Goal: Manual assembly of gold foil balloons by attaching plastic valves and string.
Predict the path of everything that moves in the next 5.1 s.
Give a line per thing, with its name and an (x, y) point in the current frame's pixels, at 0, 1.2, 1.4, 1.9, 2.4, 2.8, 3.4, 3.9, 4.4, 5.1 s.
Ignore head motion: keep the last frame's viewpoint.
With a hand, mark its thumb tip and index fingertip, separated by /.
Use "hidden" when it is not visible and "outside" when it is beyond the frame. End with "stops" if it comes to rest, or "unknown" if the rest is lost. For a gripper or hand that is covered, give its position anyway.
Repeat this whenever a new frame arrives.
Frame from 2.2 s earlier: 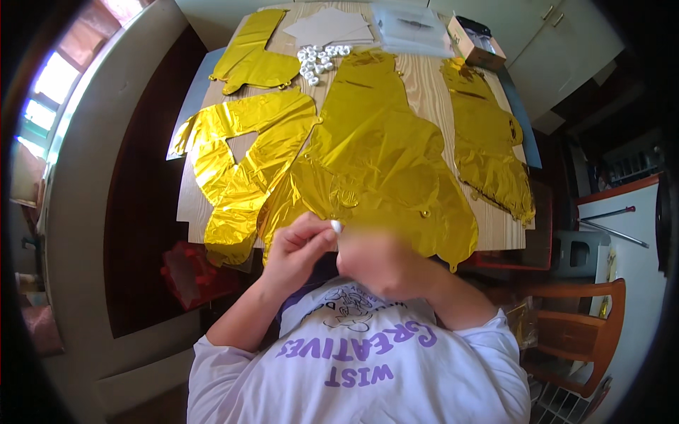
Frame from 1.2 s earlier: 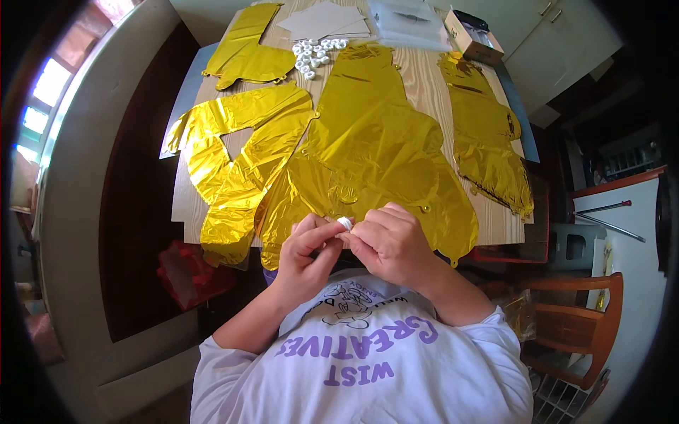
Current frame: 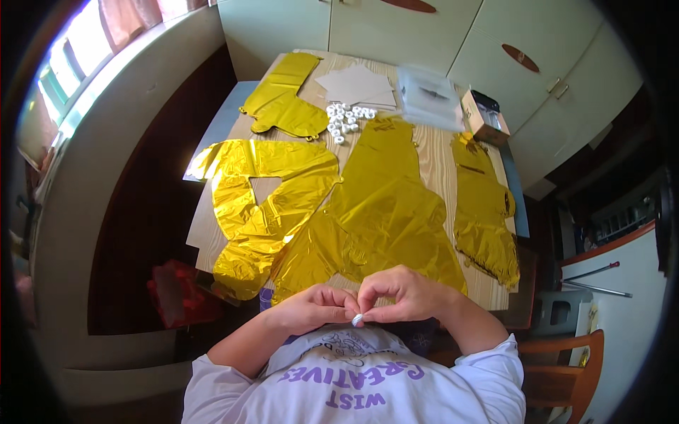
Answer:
white string coil: (358, 319) (350, 161) (350, 139) hidden hidden hidden hidden hidden hidden hidden
white string coil: hidden hidden hidden hidden (316, 320) (335, 324) (336, 324) (337, 323) (335, 319) (333, 314)
left hand: (350, 310)/(359, 315) (295, 251)/(301, 239) (292, 271)/(297, 261) (277, 323)/(283, 316) (296, 325)/(298, 313) (322, 345)/(324, 327) (349, 345)/(362, 340) (315, 301)/(319, 297) (332, 320)/(337, 322) (330, 323)/(338, 320)
right hand: (367, 317)/(364, 310) (350, 165)/(352, 163) (354, 136)/(356, 135) (393, 197)/(392, 177) (356, 324)/(354, 316) (352, 330)/(351, 327) (345, 369)/(335, 318) (347, 353)/(352, 350) (358, 341)/(364, 337) (351, 324)/(357, 321)

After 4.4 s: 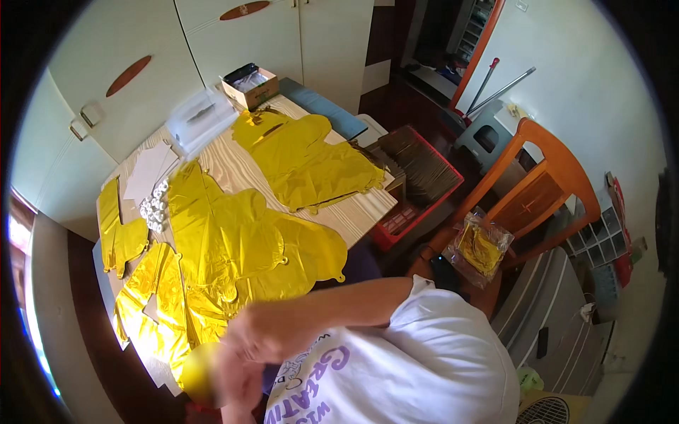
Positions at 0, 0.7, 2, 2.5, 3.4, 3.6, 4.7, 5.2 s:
white string coil: (228, 361) (220, 359) (239, 348) (215, 332) (219, 324) (233, 332) (213, 318) (233, 327)
left hand: (241, 359)/(239, 359) (236, 363)/(233, 358) (255, 350)/(255, 346) (235, 340)/(235, 335) (234, 330)/(238, 325) (237, 334)/(242, 329) (219, 323)/(225, 315) (233, 329)/(239, 323)
right hand: (245, 365)/(253, 357) (236, 356)/(245, 348) (245, 348)/(255, 345) (239, 338)/(251, 335) (239, 335)/(249, 336) (234, 316)/(244, 318) (234, 332)/(246, 332) (225, 313)/(236, 312)

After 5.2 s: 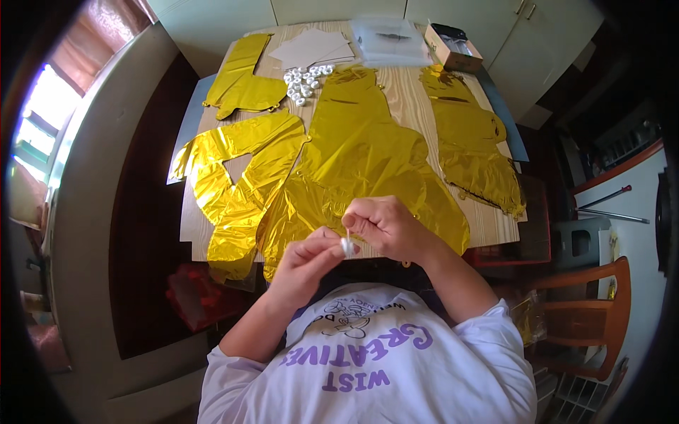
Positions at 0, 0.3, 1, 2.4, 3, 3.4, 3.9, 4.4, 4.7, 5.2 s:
white string coil: (347, 247) (336, 227) (342, 232) (338, 247) (322, 110) (323, 92) hidden hidden hidden hidden
left hand: (336, 247)/(348, 245) (333, 235)/(339, 237) (337, 244)/(346, 231) (332, 249)/(340, 248) (289, 225)/(298, 205) (276, 265)/(285, 251) (288, 303)/(292, 295) (287, 282)/(282, 274) (279, 286)/(278, 282) (279, 286)/(278, 280)
right hand: (345, 227)/(353, 233) (339, 240)/(352, 242) (348, 244)/(358, 243) (346, 252)/(347, 243) (322, 109)/(325, 110) (321, 89)/(324, 91) (386, 250)/(382, 243) (348, 283)/(347, 274) (334, 285)/(334, 277) (334, 279)/(335, 276)

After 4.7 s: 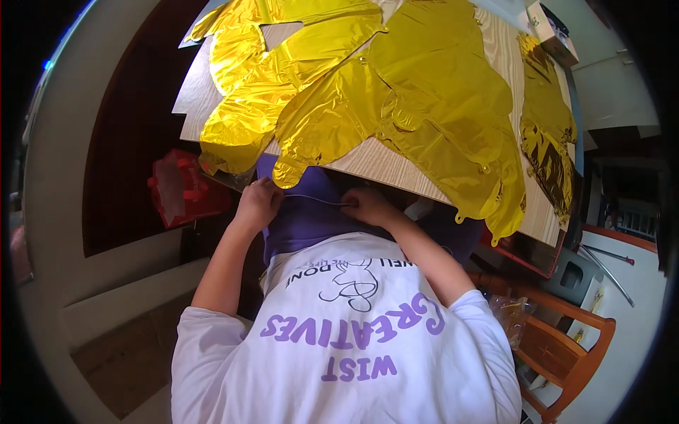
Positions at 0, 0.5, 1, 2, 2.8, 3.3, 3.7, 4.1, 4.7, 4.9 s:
white string coil: (315, 199) (314, 199) (315, 196) (324, 231) (385, 231) (355, 210) (373, 212) (391, 256) (394, 208) (406, 236)
left hand: (281, 195)/(280, 190) (280, 196)/(281, 188) (280, 194)/(281, 188) (307, 240)/(311, 210) (365, 258)/(373, 259) (358, 234)/(376, 229) (358, 223)/(378, 225) (371, 256)/(385, 254) (376, 221)/(396, 218) (383, 228)/(397, 235)
right hand: (344, 211)/(346, 202) (347, 205)/(347, 202) (349, 197)/(349, 196) (348, 245)/(352, 243) (400, 234)/(403, 231) (378, 263)/(382, 258) (371, 252)/(384, 249) (392, 228)/(402, 225) (403, 198)/(411, 201) (413, 218)/(420, 219)

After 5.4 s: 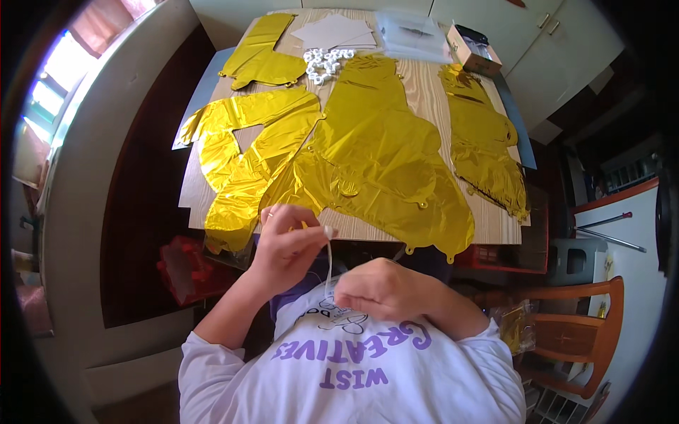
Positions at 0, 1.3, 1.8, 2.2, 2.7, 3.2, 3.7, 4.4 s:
white string coil: (329, 232) (323, 232) (355, 271) (330, 243) (358, 268) (333, 232) (354, 252) (341, 236)
left hand: (321, 248)/(335, 245) (331, 254)/(340, 247) (343, 272)/(350, 268) (332, 259)/(339, 256) (346, 270)/(349, 269) (333, 247)/(341, 242) (346, 257)/(351, 253) (337, 246)/(345, 239)
right hand: (343, 285)/(347, 284) (340, 258)/(347, 261) (346, 242)/(351, 248) (340, 252)/(348, 254) (351, 242)/(355, 249) (340, 269)/(347, 268) (345, 232)/(351, 234) (347, 225)/(351, 232)

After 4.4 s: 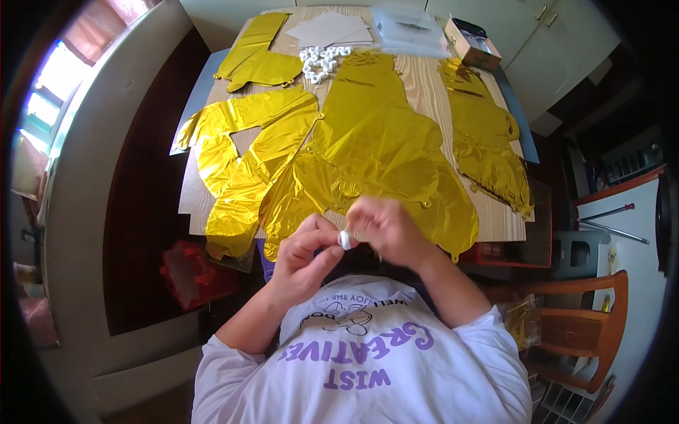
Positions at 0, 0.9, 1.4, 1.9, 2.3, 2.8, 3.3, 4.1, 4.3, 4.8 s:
white string coil: (345, 240) (338, 227) (351, 233) (356, 261) (354, 262) (335, 86) hidden hidden hidden hidden
white string length: hidden hidden hidden hidden hidden hidden hidden (336, 291) (330, 279) (390, 280)
left hand: (341, 250)/(349, 243) (321, 246)/(340, 224) (346, 261)/(350, 239) (350, 264)/(355, 267) (346, 257)/(354, 260) (296, 231)/(306, 218) (285, 242)/(293, 229) (319, 292)/(325, 284) (315, 279)/(317, 275) (367, 298)/(373, 284)
right hand: (351, 229)/(355, 235) (346, 227)/(347, 238) (357, 244)/(371, 239) (364, 267)/(359, 256) (357, 263)/(363, 254) (334, 85)/(341, 88) (331, 70)/(332, 71) (345, 294)/(342, 288) (344, 290)/(343, 288) (395, 282)/(392, 280)

